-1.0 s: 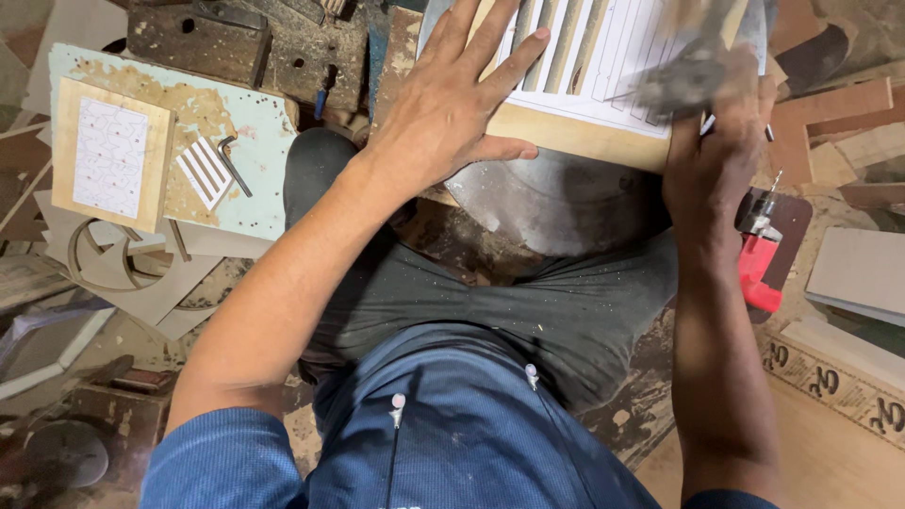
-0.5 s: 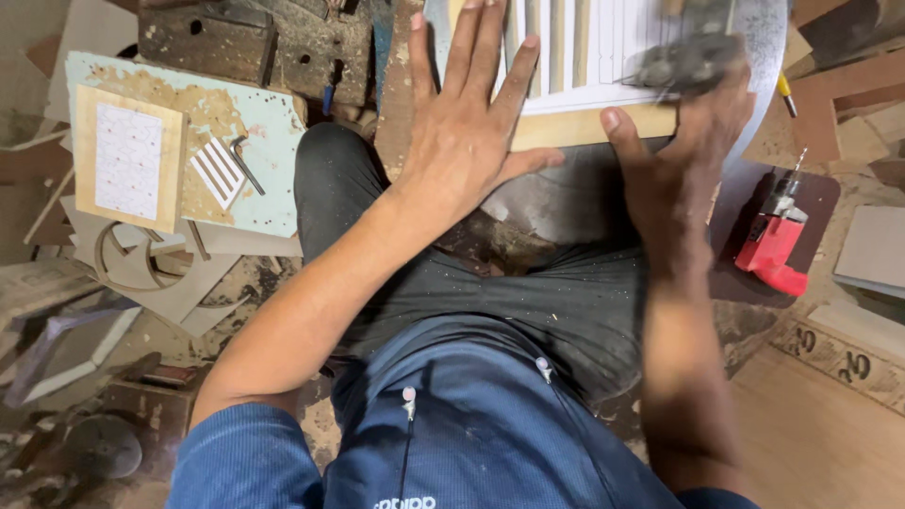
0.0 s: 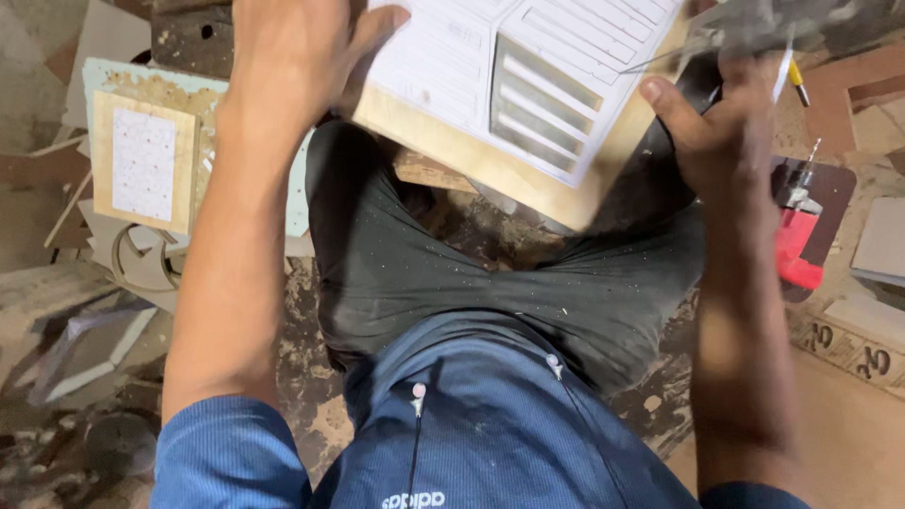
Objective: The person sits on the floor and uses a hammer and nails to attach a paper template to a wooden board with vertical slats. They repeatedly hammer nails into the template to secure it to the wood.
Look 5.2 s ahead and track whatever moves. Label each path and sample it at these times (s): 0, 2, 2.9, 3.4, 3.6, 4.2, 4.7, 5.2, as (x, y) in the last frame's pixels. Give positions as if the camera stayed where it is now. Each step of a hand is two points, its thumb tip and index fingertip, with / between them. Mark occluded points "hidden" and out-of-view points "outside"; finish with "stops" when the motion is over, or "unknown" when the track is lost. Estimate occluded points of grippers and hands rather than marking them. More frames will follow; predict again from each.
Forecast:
wooden board with paper template and cut slots: (498, 49) (536, 151) (579, 143) (579, 147) (576, 147) (570, 142) (577, 133) (574, 133)
right hand: (645, 96)/(680, 45) (639, 39)/(644, 22) (642, 240)/(678, 200) (644, 243)/(678, 205) (637, 245)/(670, 210) (638, 237)/(671, 200) (647, 230)/(679, 186) (641, 230)/(672, 189)

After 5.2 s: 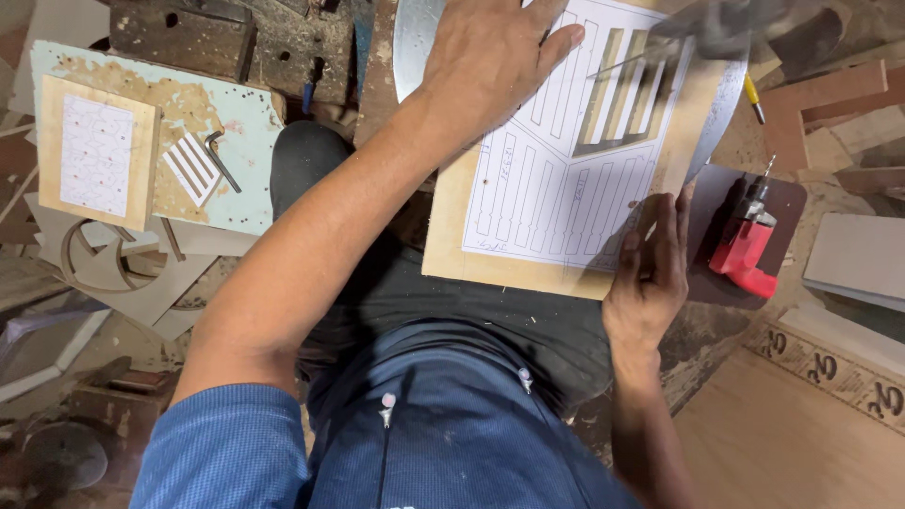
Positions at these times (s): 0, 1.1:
left hand: (573, 37)/outside (572, 19)/outside

